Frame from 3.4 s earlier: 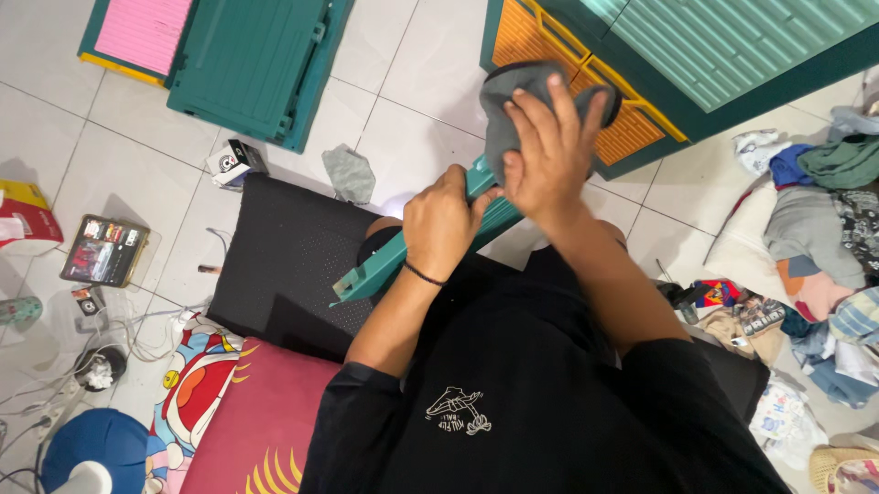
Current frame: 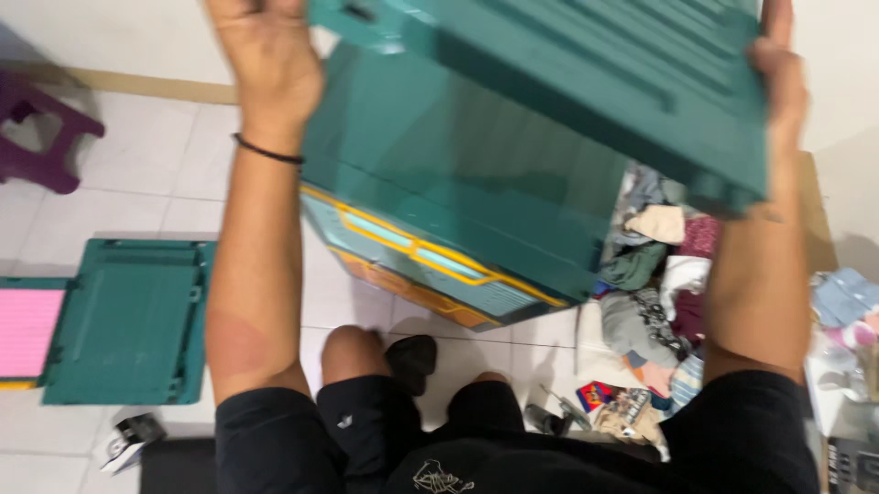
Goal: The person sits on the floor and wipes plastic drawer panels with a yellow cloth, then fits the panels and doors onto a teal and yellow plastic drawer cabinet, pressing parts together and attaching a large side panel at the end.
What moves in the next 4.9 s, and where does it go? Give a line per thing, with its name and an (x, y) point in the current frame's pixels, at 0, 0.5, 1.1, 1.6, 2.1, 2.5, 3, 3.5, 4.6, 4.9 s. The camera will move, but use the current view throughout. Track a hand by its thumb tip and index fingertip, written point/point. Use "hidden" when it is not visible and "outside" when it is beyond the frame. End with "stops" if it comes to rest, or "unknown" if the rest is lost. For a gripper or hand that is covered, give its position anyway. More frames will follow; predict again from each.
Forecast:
large teal ribbed plastic panel: (577, 75) (653, 45) (799, 348) (805, 262) (780, 261) (771, 244) (739, 250) (735, 257) (721, 251) (729, 224)
left hand: outside outside (548, 182)/(549, 144) (591, 348)/(598, 324) (580, 331)/(576, 326) (598, 319)/(586, 313) (586, 312)/(596, 312) (579, 278)/(589, 233) (590, 297)/(573, 214) (643, 154)/(621, 117)
right hand: (768, 50)/outside (688, 173)/(690, 177) (688, 405)/(740, 419) (692, 369)/(726, 383) (681, 358)/(672, 366) (673, 342)/(682, 343) (646, 328)/(699, 329) (628, 342)/(675, 326) (616, 313)/(623, 297) (695, 259)/(710, 233)

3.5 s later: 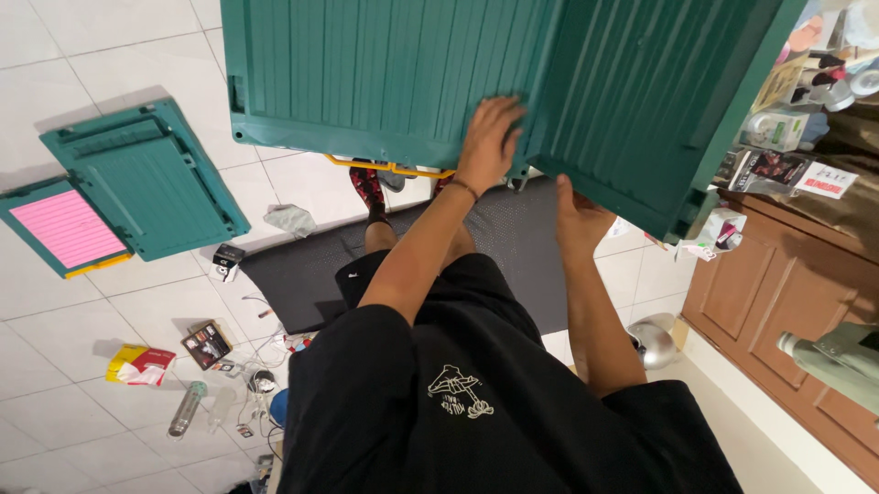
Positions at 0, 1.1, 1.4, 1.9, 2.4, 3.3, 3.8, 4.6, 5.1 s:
large teal ribbed plastic panel: (652, 96) (646, 82) (654, 71) (658, 69) (635, 101) (624, 94) (764, 81) (694, 116) (706, 102)
left hand: (528, 131)/(537, 89) (538, 136)/(525, 53) outside (538, 60)/(557, 10) (507, 127)/(525, 84) (525, 123)/(528, 76) (526, 124)/(532, 75) (513, 149)/(503, 129) (591, 221)/(583, 232)
right hand: (561, 176)/(595, 156) (556, 147)/(563, 131) (619, 108)/(637, 79) (654, 134)/(699, 100) (522, 166)/(530, 155) (525, 139)/(533, 136) (635, 155)/(638, 150) (811, 266)/(812, 201) (734, 171)/(786, 131)

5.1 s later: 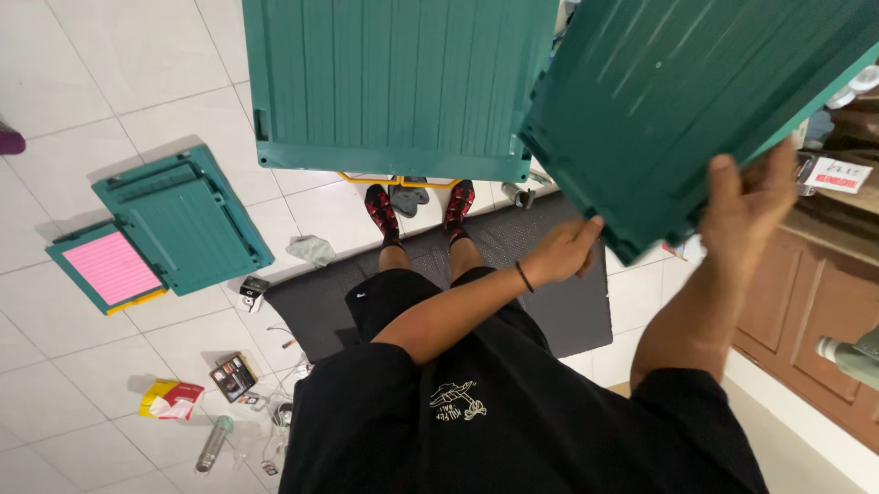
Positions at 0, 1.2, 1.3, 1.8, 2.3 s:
large teal ribbed plastic panel: (687, 96) (643, 84) (639, 86) (626, 104) (636, 94)
left hand: (594, 223)/(587, 235) (545, 173)/(551, 145) (543, 176)/(548, 147) (530, 194)/(533, 172) (541, 191)/(543, 164)
right hand: (719, 154)/(764, 111) (716, 56)/(731, 14) (702, 58)/(720, 11) (666, 93)/(688, 39) (690, 76)/(709, 30)

